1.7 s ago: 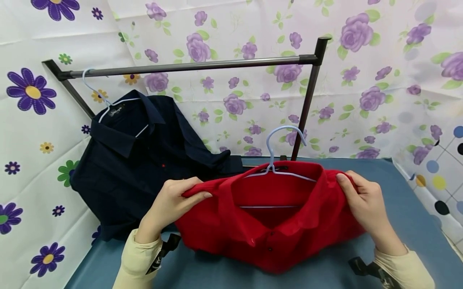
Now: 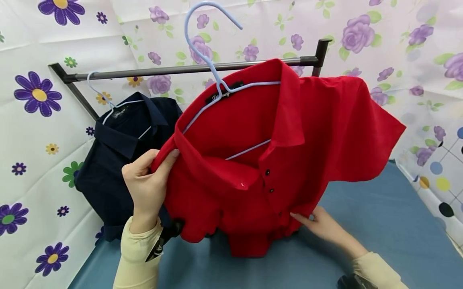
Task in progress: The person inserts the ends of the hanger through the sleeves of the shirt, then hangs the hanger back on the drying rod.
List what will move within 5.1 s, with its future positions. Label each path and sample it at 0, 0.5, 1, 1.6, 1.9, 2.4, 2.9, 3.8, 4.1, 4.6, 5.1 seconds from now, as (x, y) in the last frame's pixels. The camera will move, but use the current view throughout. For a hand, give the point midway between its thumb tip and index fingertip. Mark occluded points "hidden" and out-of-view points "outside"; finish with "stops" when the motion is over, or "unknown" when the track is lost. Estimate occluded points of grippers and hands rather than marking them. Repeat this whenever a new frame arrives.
red short-sleeved shirt: (268, 181) (246, 150) (223, 153) (206, 161) (205, 167) (205, 167) (201, 169) (191, 172) (184, 175) (177, 176) (179, 176)
light blue plastic hanger: (221, 84) (147, 46) (129, 63) (128, 85) (135, 91) (148, 99) (165, 105) (141, 96) (130, 104) (117, 107) (128, 106)
left hand: (172, 156) (135, 139) (117, 146) (113, 159) (117, 161) (125, 162) (137, 160) (120, 147) (111, 151) (96, 154) (112, 156)
right hand: (287, 211) (320, 173) (297, 169) (276, 136) (265, 129) (257, 132) (261, 141) (258, 178) (257, 182) (250, 189) (250, 192)

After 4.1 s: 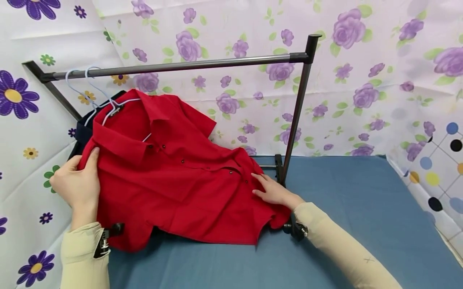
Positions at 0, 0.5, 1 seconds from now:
light blue plastic hanger: (114, 104) (100, 107) (111, 106)
left hand: (94, 153) (78, 157) (96, 159)
right hand: (249, 181) (242, 188) (242, 191)

